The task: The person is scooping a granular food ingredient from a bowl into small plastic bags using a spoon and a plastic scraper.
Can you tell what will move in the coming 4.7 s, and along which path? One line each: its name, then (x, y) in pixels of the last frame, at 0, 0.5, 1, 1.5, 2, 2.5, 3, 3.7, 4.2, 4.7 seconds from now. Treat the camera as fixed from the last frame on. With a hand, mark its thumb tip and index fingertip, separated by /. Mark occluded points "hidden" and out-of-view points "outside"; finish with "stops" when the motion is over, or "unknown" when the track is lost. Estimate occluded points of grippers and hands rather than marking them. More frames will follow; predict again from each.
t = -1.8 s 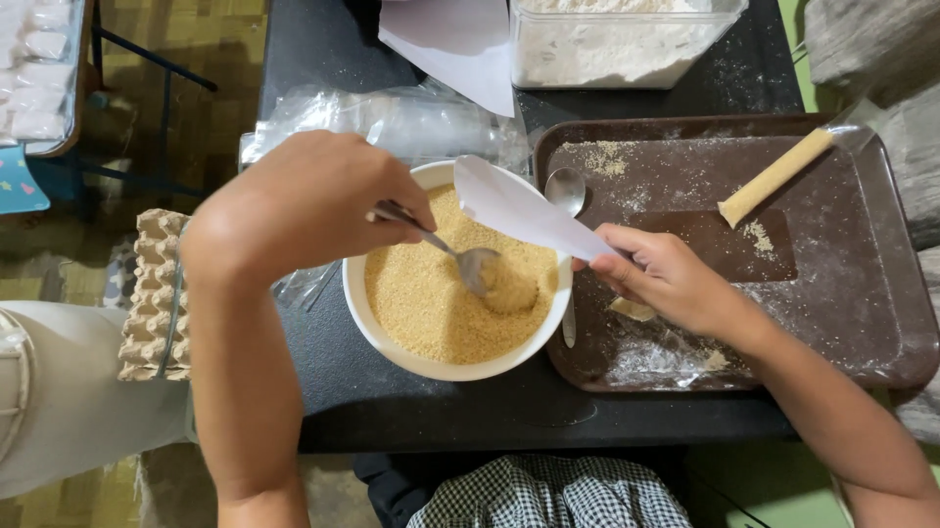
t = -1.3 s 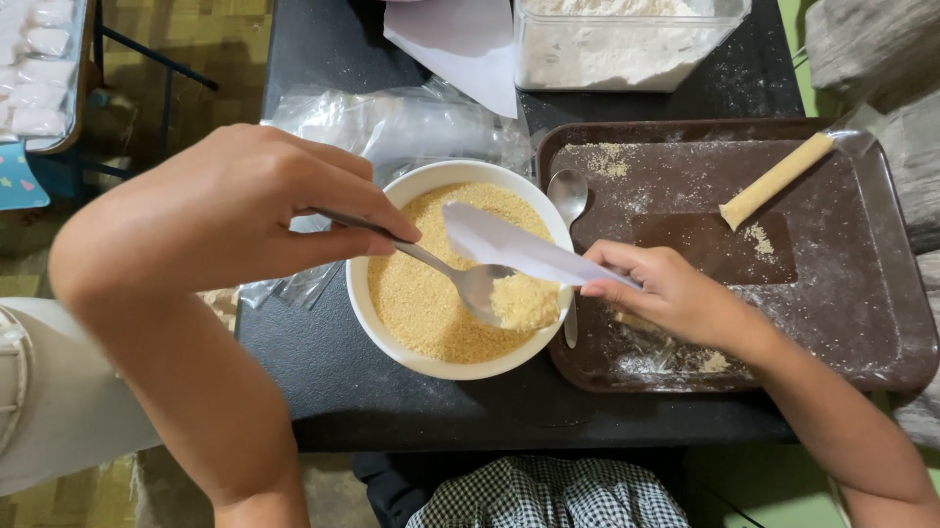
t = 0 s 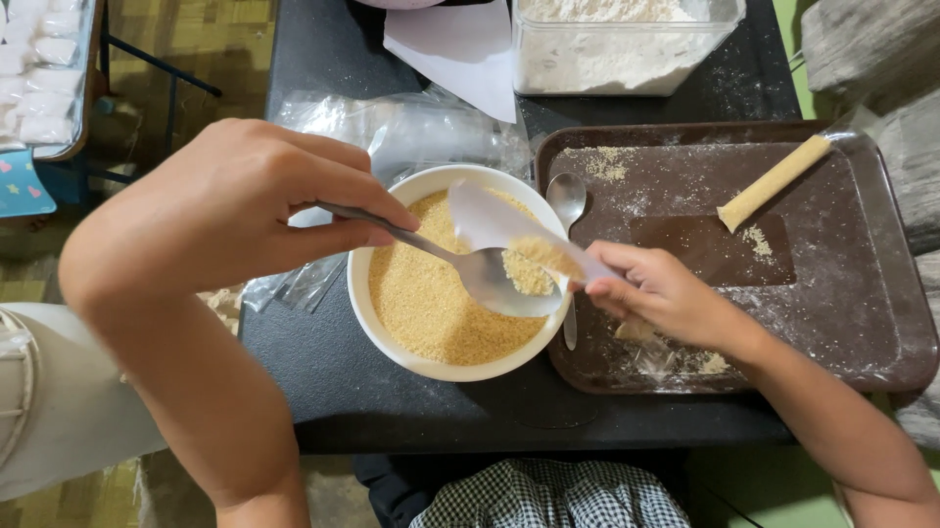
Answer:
large metal spoon: (467, 265) (459, 271) (443, 215) (439, 214) (432, 213) (437, 220) (438, 220) (440, 227) (435, 243) (468, 253)
white paper funnel: (521, 238) (580, 178) (730, 97) (889, 102) (927, 93) outside (939, 72) (908, 54) (904, 30) (866, 26)
narrow clear plastic bag, partly filled: (634, 327) (633, 299) (650, 262) (694, 240) (790, 258) (751, 247) (769, 225) (734, 224) (687, 220) (657, 229)
left hand: (388, 242)/(413, 234) (379, 246)/(406, 235) (378, 199)/(387, 200) (374, 199)/(383, 199) (371, 199)/(380, 196) (379, 206)/(385, 204) (380, 205)/(383, 203) (390, 209)/(387, 208) (385, 224)/(384, 223) (420, 195)/(403, 183)
right hand: (593, 284)/(580, 295) (629, 254)/(588, 250) (695, 215)/(645, 208) (831, 172)/(765, 166) outside (863, 169)/(835, 166) outside (915, 123)/(801, 156) (884, 77)/(798, 70) (876, 59)/(773, 48)

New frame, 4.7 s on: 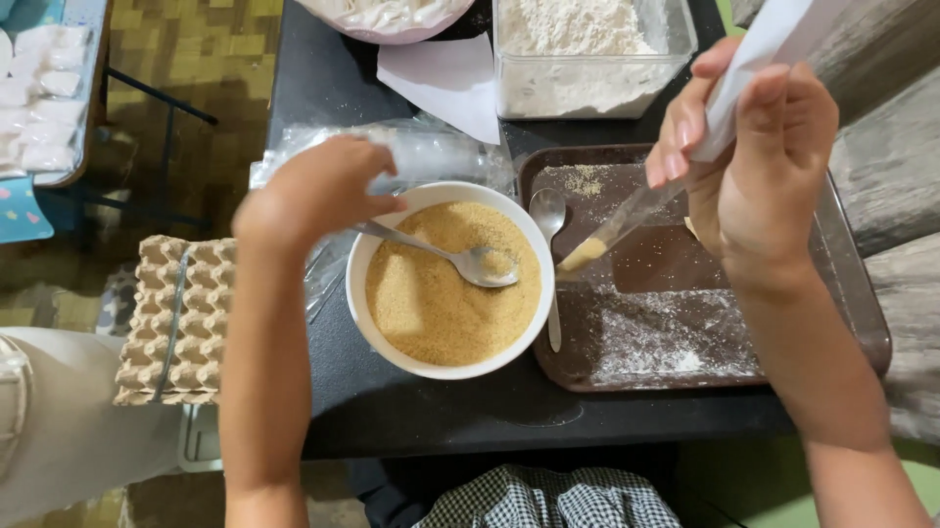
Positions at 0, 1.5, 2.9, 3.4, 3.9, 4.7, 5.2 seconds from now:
large metal spoon: (458, 260) (458, 260) (442, 261) (436, 269) (452, 263) (462, 282) (467, 282)
white paper funnel: (761, 62) (666, 99) (510, 235) (511, 252) (510, 270) (500, 277) (499, 274)
narrow clear plastic bag, partly filled: (617, 227) (736, 283) (654, 325) (656, 326) stops
left hand: (413, 208)/(398, 198) (410, 224)/(375, 209) (421, 245)/(415, 248) (393, 240)/(402, 246) (407, 230)/(418, 238) (416, 241)/(423, 249) (409, 235)/(415, 249)
right hand: (768, 86)/(698, 78) (740, 189)/(693, 187) (566, 270)/(569, 290) (565, 284)/(563, 297) (565, 305)/(564, 316) (562, 310)/(559, 323) (565, 309)/(560, 326)

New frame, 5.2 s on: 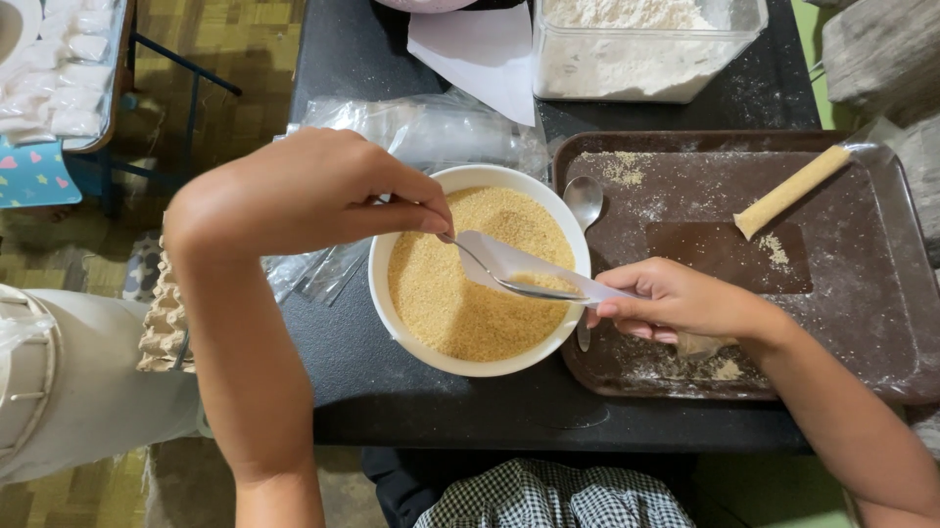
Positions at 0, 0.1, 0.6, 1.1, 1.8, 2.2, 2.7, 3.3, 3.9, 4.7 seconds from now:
large metal spoon: (498, 282) (493, 283) (478, 286) (476, 278) (438, 221) (491, 248) (478, 262) (493, 268) (500, 272) (462, 270)
white paper funnel: (529, 270) (528, 270) (569, 215) (600, 195) (585, 182) (557, 207) (551, 219) (530, 262) (528, 258) (607, 148)
narrow clear plastic bag, partly filled: (699, 345) (699, 345) (693, 336) (694, 334) (694, 338) (694, 339) (694, 339) (686, 346) (687, 346) (695, 311)
left hand: (437, 227)/(442, 241) (429, 231)/(441, 237) (408, 235)/(429, 241) (407, 232)/(423, 231) (384, 190)/(381, 206) (464, 230)/(448, 242) (429, 230)/(437, 235) (433, 225)/(440, 234) (437, 219)/(449, 233) (377, 224)/(401, 230)
right hand: (599, 312)/(592, 329) (603, 311)/(592, 329) (635, 282)/(600, 293) (649, 272)/(609, 278) (636, 265)/(602, 270) (613, 274)/(589, 271) (610, 279)/(587, 275) (594, 310)/(587, 315) (595, 309)/(580, 310) (645, 235)/(614, 234)

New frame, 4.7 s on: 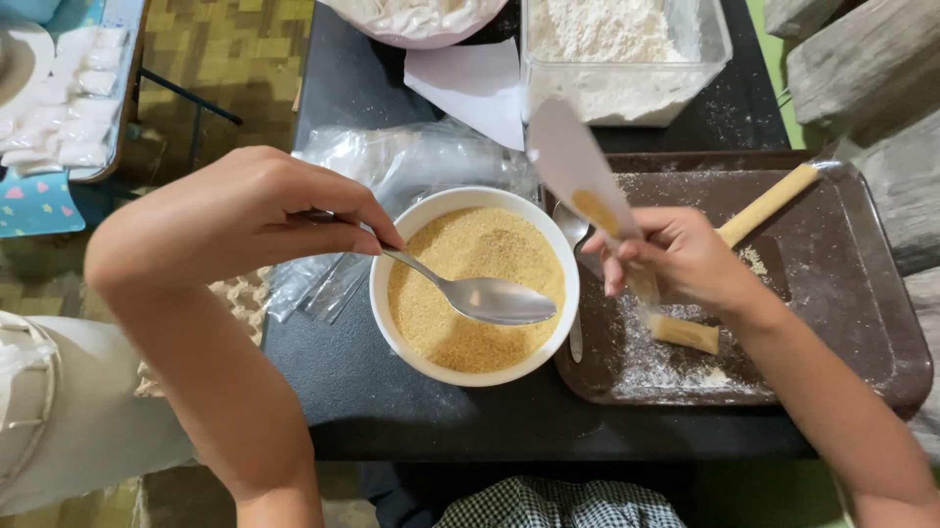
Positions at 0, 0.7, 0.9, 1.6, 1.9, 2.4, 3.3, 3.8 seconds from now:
large metal spoon: (449, 287) (450, 282) (454, 281) (418, 229) (407, 221) (474, 279) (481, 281) (491, 290)
white paper funnel: (582, 176) (767, 76) (905, 100) (649, 181) (536, 257) (537, 240) (526, 271) (520, 282)
narrow clear plastic bag, partly filled: (668, 323) (687, 266) (703, 254) (734, 314) (657, 335) (658, 330) (652, 335) (654, 337)
left hand: (372, 247)/(394, 253) (376, 245)/(398, 251) (381, 245)/(403, 248) (364, 217)/(376, 224) (358, 206)/(348, 231) (435, 256)/(414, 282) (425, 257)/(422, 256) (441, 256)/(436, 262)
right hand: (619, 254)/(592, 253) (721, 197)/(682, 195) (844, 171)/(781, 159) (721, 247)/(699, 235) (593, 298)/(574, 285) (593, 289)/(585, 285) (583, 315)/(585, 324) (582, 324)/(582, 332)

